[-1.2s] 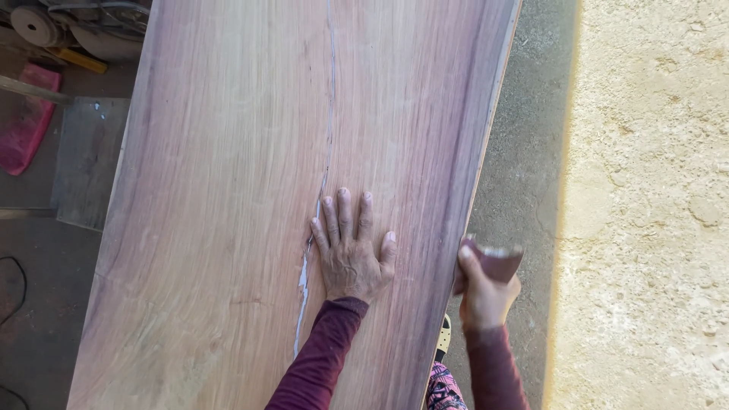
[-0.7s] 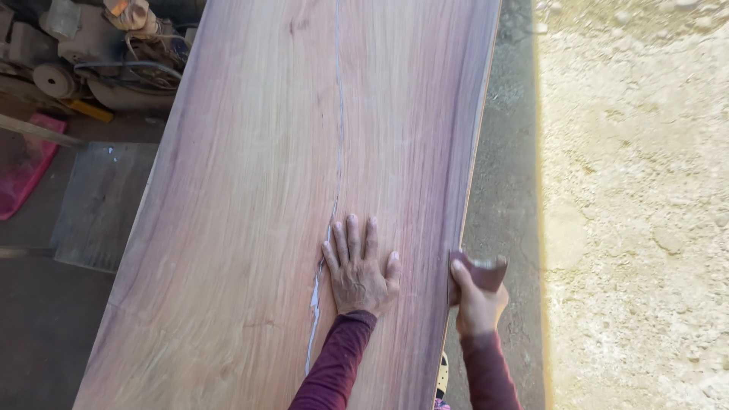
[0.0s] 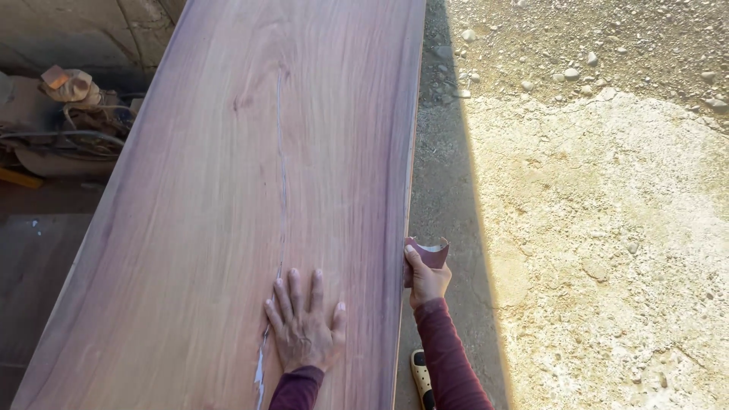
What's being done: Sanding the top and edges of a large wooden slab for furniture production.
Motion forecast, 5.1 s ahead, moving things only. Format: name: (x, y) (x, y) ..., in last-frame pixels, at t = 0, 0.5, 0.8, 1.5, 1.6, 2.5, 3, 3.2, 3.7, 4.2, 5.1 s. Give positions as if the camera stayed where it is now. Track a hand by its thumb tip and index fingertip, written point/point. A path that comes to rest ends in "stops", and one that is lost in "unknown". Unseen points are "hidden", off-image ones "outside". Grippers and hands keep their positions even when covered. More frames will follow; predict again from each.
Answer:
folded maroon sandpaper sheet: (427, 256) (434, 264) (433, 328) (431, 309) (433, 262) (432, 193) (429, 232) (429, 243) (431, 206) (422, 262) (428, 118)
left hand: (339, 305)/(314, 270) (343, 281)/(313, 250) (342, 277)/(311, 246) (340, 276)/(309, 246) (342, 274)/(311, 243) (342, 275)/(310, 244) (340, 274)/(309, 243) (339, 276)/(308, 246) (340, 272)/(308, 242) (342, 216)/(311, 190) (343, 204)/(313, 178)
right hand: (410, 252)/(414, 250) (414, 258)/(422, 257) (411, 316)/(420, 310) (411, 302)/(420, 294) (413, 256)/(419, 252) (416, 188)/(423, 183) (410, 226)/(419, 223) (411, 240)/(421, 238) (413, 201)/(422, 199) (402, 257)/(408, 256) (413, 115)/(424, 112)

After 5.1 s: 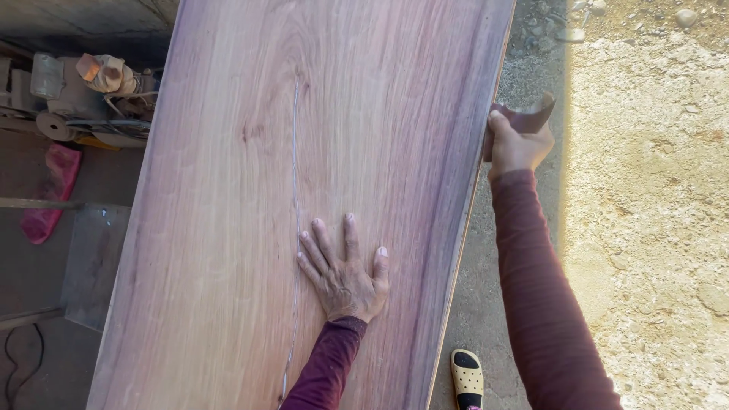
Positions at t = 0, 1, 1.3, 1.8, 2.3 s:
folded maroon sandpaper sheet: (521, 120) (485, 278) (508, 154) (489, 233) (478, 290)
right hand: (497, 115)/(516, 108) (461, 264)/(470, 261) (484, 147)/(495, 145) (467, 224)/(477, 222) (454, 276)/(462, 273)

